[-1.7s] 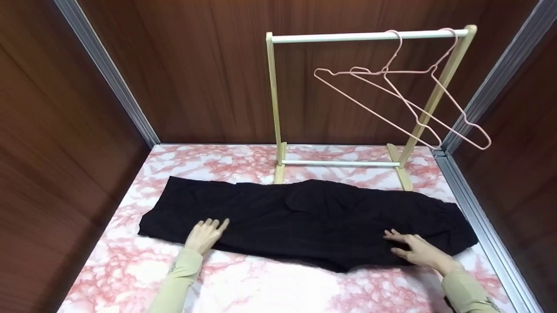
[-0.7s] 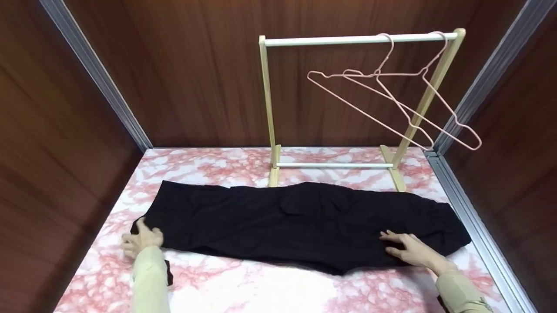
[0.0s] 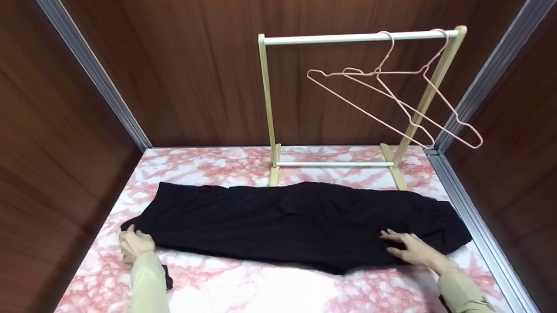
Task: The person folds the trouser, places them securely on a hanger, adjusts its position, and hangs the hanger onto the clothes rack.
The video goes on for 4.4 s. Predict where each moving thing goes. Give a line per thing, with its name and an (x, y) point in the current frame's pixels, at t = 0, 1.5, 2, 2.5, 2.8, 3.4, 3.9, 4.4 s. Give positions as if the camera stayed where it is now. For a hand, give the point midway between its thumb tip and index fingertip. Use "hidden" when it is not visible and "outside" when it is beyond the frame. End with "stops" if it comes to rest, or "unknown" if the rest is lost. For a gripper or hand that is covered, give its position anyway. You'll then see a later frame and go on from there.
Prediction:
black trousers: (301, 226) (301, 226) (302, 229) (302, 230) (303, 230) (306, 230) (315, 230) (321, 230)
right hand: (386, 240) (425, 228) (423, 232) stops

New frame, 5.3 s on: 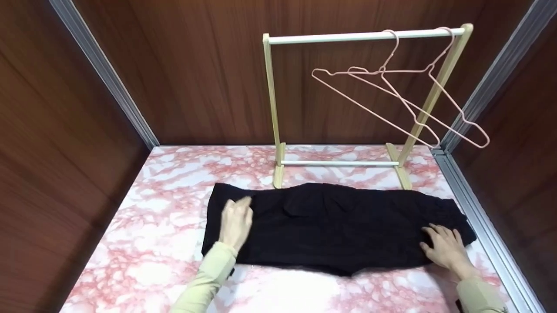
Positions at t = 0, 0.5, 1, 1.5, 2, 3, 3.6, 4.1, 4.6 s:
black trousers: (327, 229) (330, 228) (331, 228) (335, 228) (337, 227) stops
left hand: (252, 197) (235, 188) (275, 219) (241, 197) (231, 198) (244, 226) (236, 226) (238, 236) (234, 237)

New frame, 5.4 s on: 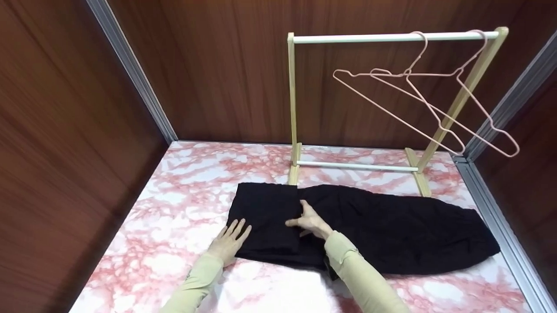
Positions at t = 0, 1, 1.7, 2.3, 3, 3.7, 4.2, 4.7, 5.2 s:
left hand: (247, 241) (255, 237) (263, 186) (267, 186) (279, 184) (289, 184) (301, 185) (307, 183) (306, 185)
right hand: (295, 208) (298, 207) (300, 203) (298, 200) (324, 189) (364, 188) (381, 197) (384, 215) (393, 222)

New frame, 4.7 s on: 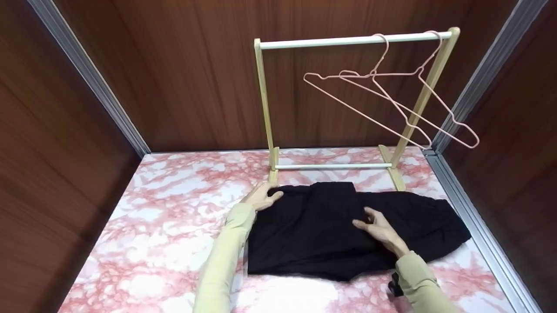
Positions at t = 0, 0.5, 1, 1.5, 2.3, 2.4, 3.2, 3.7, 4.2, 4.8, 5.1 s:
black trousers: (345, 231) (346, 233) (335, 244) (333, 244) (334, 245) (335, 245) (342, 241) stops
left hand: (286, 187) (285, 189) (269, 196) (269, 194) (276, 198) (275, 198) (280, 202) (283, 197) stops
right hand: (363, 212) (372, 218) (358, 232) (348, 216) (347, 205) (343, 203) (382, 192) (389, 214) (388, 216) (386, 219) (382, 213)

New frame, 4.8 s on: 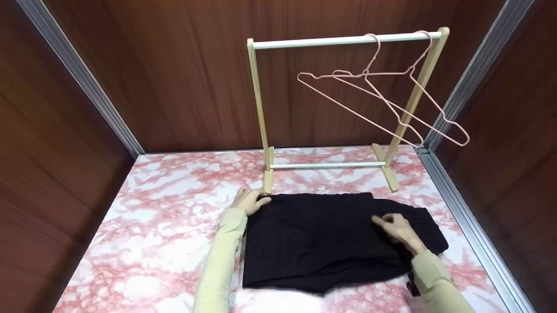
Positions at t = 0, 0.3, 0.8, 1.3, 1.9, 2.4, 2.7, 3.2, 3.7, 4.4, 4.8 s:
black trousers: (334, 241) (334, 240) (335, 239) (340, 237) (343, 242) (341, 240) (345, 235) (343, 236) (335, 236) stops
left hand: (274, 195) (274, 196) (273, 199) (277, 197) (288, 197) (285, 194) (287, 192) (280, 193) (280, 184) (304, 206) (304, 207)
right hand: (380, 216) (376, 211) (380, 212) (397, 204) (413, 213) (415, 211) (419, 200) (420, 209) (404, 204) unknown

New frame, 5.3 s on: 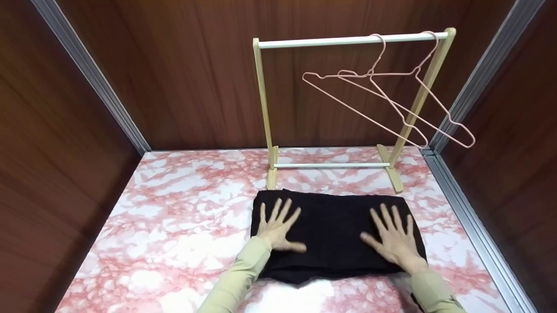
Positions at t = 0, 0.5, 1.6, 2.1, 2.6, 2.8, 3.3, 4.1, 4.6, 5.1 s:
left hand: (307, 224) (308, 240) (263, 215) (258, 220) (259, 224) stops
right hand: (371, 220) (369, 237) (369, 233) unknown

